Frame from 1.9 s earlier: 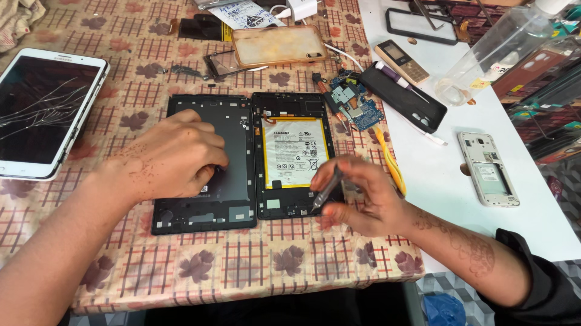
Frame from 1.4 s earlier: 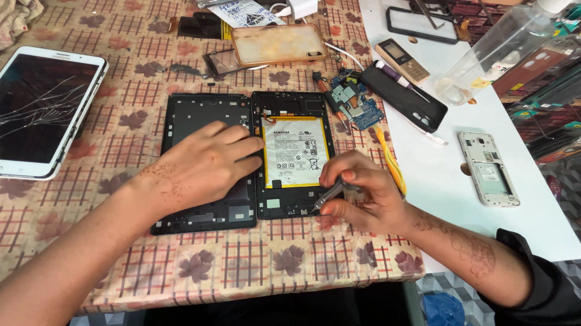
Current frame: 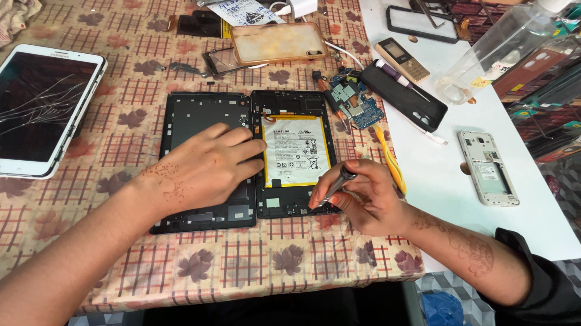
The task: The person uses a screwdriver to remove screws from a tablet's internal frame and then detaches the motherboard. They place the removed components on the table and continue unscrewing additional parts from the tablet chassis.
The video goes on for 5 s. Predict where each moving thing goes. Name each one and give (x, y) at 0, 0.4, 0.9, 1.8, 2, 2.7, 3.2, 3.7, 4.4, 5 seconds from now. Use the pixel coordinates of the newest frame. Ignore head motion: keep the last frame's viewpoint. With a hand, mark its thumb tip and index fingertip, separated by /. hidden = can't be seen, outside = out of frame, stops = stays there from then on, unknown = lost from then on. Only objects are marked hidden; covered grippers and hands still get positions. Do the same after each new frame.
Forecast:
silver precision screwdriver: (336, 186) (338, 184) (335, 191) (314, 171) (310, 156) (285, 157) (283, 158) (270, 172) (269, 166) (271, 166)
left hand: (239, 173)/(254, 166) (256, 187)/(264, 176) (274, 214)/(278, 204) (206, 172)/(219, 161) (208, 174)/(219, 164) (208, 176)/(220, 167) (206, 172)/(221, 166) (206, 172)/(221, 164) (211, 175)/(224, 163) (213, 174)/(224, 162)
right hand: (331, 199)/(343, 165) (334, 196)/(351, 159) (334, 199)/(366, 173) (314, 194)/(328, 144) (309, 188)/(316, 119) (286, 183)/(286, 109) (279, 183)/(299, 127) (267, 191)/(272, 153) (269, 192)/(275, 145) (269, 183)/(282, 140)

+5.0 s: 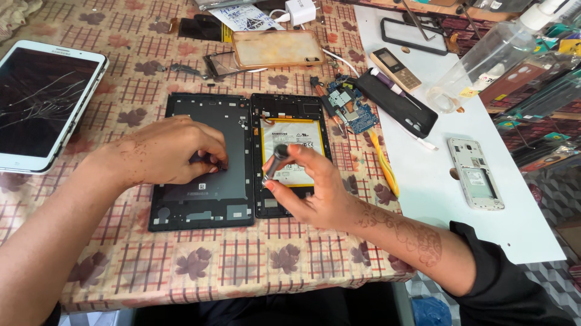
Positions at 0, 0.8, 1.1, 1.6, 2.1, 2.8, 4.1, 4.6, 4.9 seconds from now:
left hand: (214, 174)/(224, 163) (235, 197)/(250, 196) (236, 198)/(248, 196) (241, 197)/(252, 190) (241, 197)/(248, 193) (238, 196)/(247, 194) (239, 196)/(254, 195) (247, 195)/(252, 188) (247, 196)/(253, 188)
right hand: (270, 183)/(285, 141) (275, 182)/(283, 139) (277, 181)/(278, 147) (276, 181)/(281, 146) (275, 185)/(281, 150) (268, 192)/(274, 157) (272, 196)/(279, 155) (281, 185)/(287, 152) (279, 184)/(282, 150)

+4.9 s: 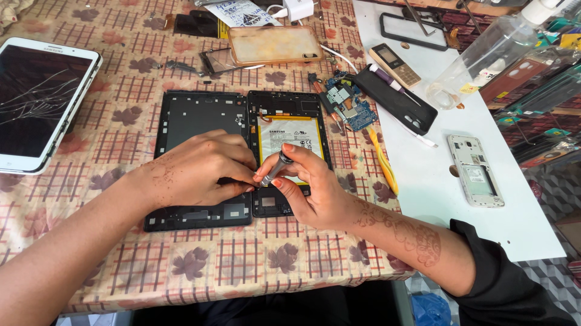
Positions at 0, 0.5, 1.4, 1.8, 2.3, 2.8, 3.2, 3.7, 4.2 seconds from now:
silver precision screwdriver: (275, 169) (276, 171) (275, 172) (274, 172) (276, 180) (279, 180) (281, 175) (284, 176) (274, 188)
left hand: (245, 195)/(251, 186) (247, 196)/(251, 186) (247, 196)/(251, 186) (246, 196)/(250, 187) (250, 201)/(262, 181) (251, 211)/(266, 180) (248, 210)/(257, 177) (246, 193)/(259, 183) (215, 160)/(223, 152)
right hand: (278, 183)/(280, 148) (278, 185)/(282, 149) (276, 189)/(283, 154) (274, 186)/(279, 148) (270, 193)/(271, 171) (283, 184)/(275, 161) (281, 186)/(279, 152) (284, 186)/(294, 156) (280, 197)/(280, 160)

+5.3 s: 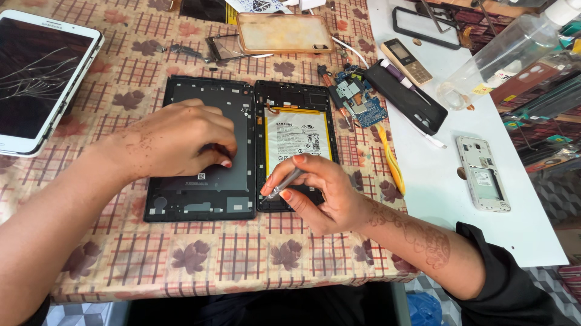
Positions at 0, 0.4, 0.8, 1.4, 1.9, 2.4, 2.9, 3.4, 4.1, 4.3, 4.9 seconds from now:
silver precision screwdriver: (283, 184) (280, 196) (276, 196) (280, 177) (281, 173) (279, 175) (280, 184) (285, 177) (283, 179) (284, 185) (279, 194)
left hand: (225, 166)/(229, 158) (237, 207)/(259, 184) (242, 219)/(254, 191) (234, 229)/(260, 190) (234, 227)/(260, 191) (234, 228)/(260, 192) (237, 231)/(262, 190) (235, 231)/(262, 190) (245, 219)/(259, 194) (245, 220)/(259, 201) (254, 235)/(268, 197)
right hand: (284, 194)/(289, 157) (278, 206)/(274, 201) (273, 214)/(286, 190) (273, 195)/(287, 152) (278, 191)/(294, 144) (275, 202)/(292, 151) (277, 212)/(285, 166) (284, 189)/(299, 153) (285, 192)/(295, 150) (276, 205)/(290, 172) (279, 217)/(294, 183)

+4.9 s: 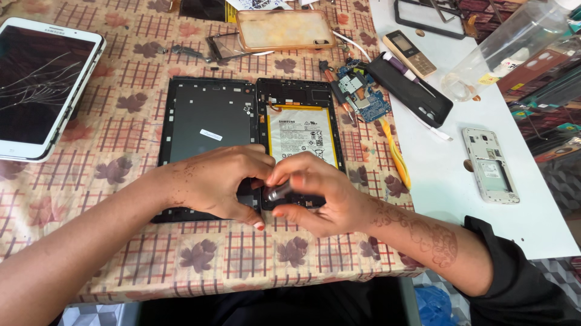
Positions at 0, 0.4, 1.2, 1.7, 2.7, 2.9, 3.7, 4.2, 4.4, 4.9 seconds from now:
silver precision screwdriver: (281, 192) (283, 196) (294, 182) (303, 180) (299, 165) (301, 163) (288, 172) (285, 174) (289, 172) (282, 178)
left hand: (257, 233)/(271, 195) (260, 232)/(271, 191) (255, 203)/(262, 197) (257, 199)/(273, 191) (258, 201)/(269, 190) (261, 201)/(273, 189) (253, 189)/(261, 184) (255, 192)/(262, 186) (257, 205)/(260, 185) (253, 222)/(254, 190)
right hand: (282, 215)/(295, 181) (285, 213)/(299, 195) (291, 191)/(301, 170) (296, 192)/(316, 169) (299, 179)/(319, 132) (299, 177)/(320, 130) (286, 191)/(304, 147) (283, 196)/(300, 150) (285, 192)/(304, 140) (284, 202)/(296, 159)

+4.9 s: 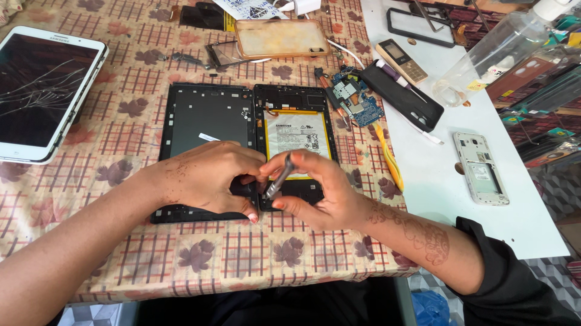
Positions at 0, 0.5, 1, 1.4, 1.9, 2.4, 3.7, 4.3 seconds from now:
silver precision screwdriver: (280, 178) (280, 178) (280, 179) (278, 176) (277, 181) (280, 184) (283, 178) (310, 156)
left hand: (251, 223)/(253, 192) (252, 225)/(261, 189) (248, 228)/(263, 193) (252, 229)/(269, 196) (245, 232)/(265, 200) (248, 189)/(265, 134) (248, 196)/(263, 175) (254, 213)/(256, 204)
right hand: (282, 203)/(293, 159) (283, 194)/(288, 155) (282, 196)/(286, 156) (280, 194)/(285, 150) (280, 199)/(285, 156) (272, 208)/(283, 162) (284, 194)/(296, 154) (306, 170)/(345, 120)

